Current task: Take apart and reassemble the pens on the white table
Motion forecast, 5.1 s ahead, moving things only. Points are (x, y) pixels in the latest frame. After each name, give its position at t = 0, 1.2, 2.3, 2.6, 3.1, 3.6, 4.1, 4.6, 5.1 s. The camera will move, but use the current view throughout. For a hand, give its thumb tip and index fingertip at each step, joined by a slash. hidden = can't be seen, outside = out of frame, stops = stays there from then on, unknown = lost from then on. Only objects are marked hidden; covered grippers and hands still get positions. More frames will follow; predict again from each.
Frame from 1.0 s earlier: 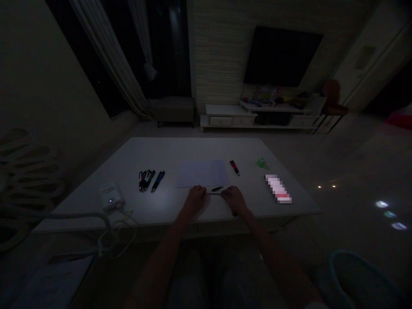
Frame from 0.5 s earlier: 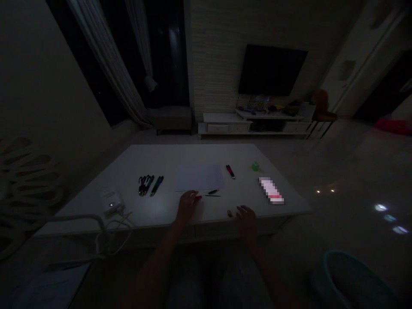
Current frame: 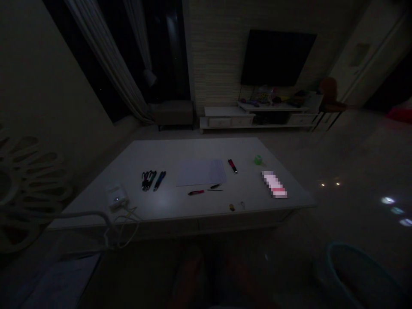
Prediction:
thin pen refill: (215, 191) (209, 187) (203, 184) stops
right hand: (225, 263)/(219, 255) (217, 187)/(216, 187) (217, 188)/(216, 185) (216, 187)/(215, 186) (210, 183)/(209, 184) (208, 183)/(208, 184) (213, 186)/(212, 181) (219, 183)/(218, 182) (216, 183)/(215, 183)

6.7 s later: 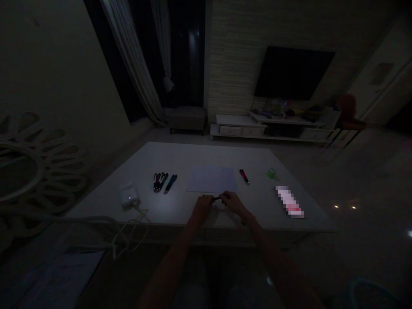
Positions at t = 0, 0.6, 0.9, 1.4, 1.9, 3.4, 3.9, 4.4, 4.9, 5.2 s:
red pen (barrel): (214, 198) (215, 199) (215, 200) (214, 199) (214, 200) (237, 162) (230, 169) (230, 166) (232, 164) (250, 167)
black pen grip section: (219, 197) (219, 198) (219, 198) (219, 198) (220, 200) (229, 171) hidden hidden hidden hidden
left hand: (213, 202)/(213, 201) (213, 203)/(214, 200) (213, 203)/(214, 200) (214, 202)/(214, 201) (212, 202)/(214, 196) (213, 201)/(213, 192) stops
right hand: (218, 195)/(220, 201) (220, 195)/(222, 204) (221, 194)/(223, 204) (221, 194)/(224, 205) (221, 198)/(221, 198) (238, 159)/(235, 167) (222, 165)/(221, 168) (224, 170)/(224, 172) (228, 166)/(231, 161) (246, 169)/(250, 164)

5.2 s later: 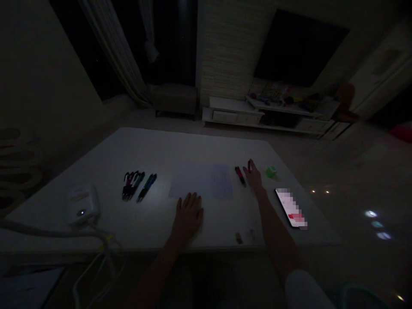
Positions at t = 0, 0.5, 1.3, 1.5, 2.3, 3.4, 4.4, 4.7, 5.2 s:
red pen (barrel): (249, 167) (241, 175) (244, 177) stops
dark pen (barrel): hidden hidden (124, 188) (126, 186) (137, 177) (200, 202) (197, 203) stops
left hand: (201, 210)/(201, 198) (200, 210)/(200, 198) (126, 191)/(127, 191) unknown
right hand: (243, 168)/(247, 162) (248, 180)/(246, 177) (253, 197)/(252, 193) (254, 197)/(252, 193) (245, 197)/(244, 194) (204, 199)/(203, 209) (205, 203)/(206, 203) stops

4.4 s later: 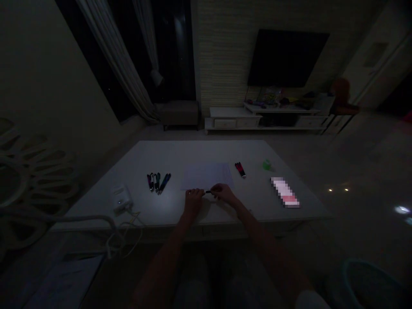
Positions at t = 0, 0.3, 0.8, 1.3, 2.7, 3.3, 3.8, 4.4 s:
black pen grip section: (210, 191) (210, 192) (210, 191) (226, 189) (220, 189) (215, 190) (220, 189) (221, 189)
thin pen refill: hidden hidden hidden (218, 189) (215, 197) (208, 192) (214, 194) (212, 198)
right hand: (210, 191)/(212, 192) (209, 190)/(211, 193) (210, 192)/(212, 192) (227, 190)/(227, 189) (222, 190)/(221, 188) (216, 189)/(215, 188) (223, 188)/(222, 187) (218, 198)/(218, 196)

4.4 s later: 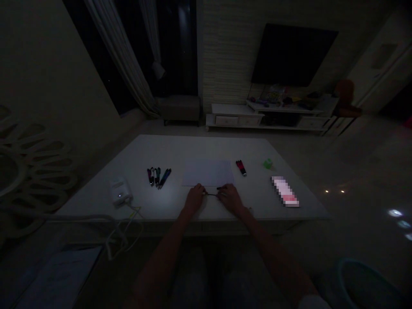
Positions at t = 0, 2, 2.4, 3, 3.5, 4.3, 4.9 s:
dark pen (barrel): (201, 190) (200, 186) (200, 190) (201, 188) (204, 188) (209, 189) (210, 189)
left hand: (203, 194)/(205, 194) (198, 189)/(203, 183) (162, 218)/(164, 208) (204, 188)/(205, 186) (204, 189)/(207, 186) (209, 192)/(212, 190) (210, 192)/(212, 192)
right hand: (218, 194)/(218, 193) (248, 200)/(247, 201) (249, 200)/(248, 201) (243, 199)/(241, 199) (222, 194)/(221, 193) (221, 190)/(220, 190) (219, 184)/(218, 183)

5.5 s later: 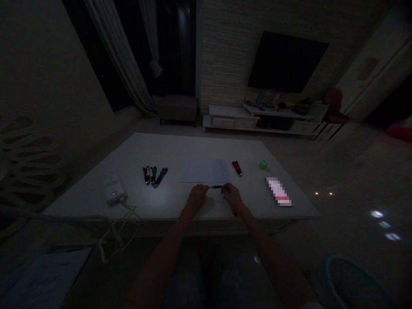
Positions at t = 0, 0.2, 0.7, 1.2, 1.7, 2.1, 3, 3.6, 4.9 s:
right hand: (223, 188)/(221, 187) (222, 187)/(219, 187) (219, 186)/(217, 186) (218, 188)/(218, 183) (225, 186)/(224, 185) (221, 187)/(219, 185) (212, 186)/(213, 190) (214, 184)/(216, 193) (215, 184)/(217, 195)

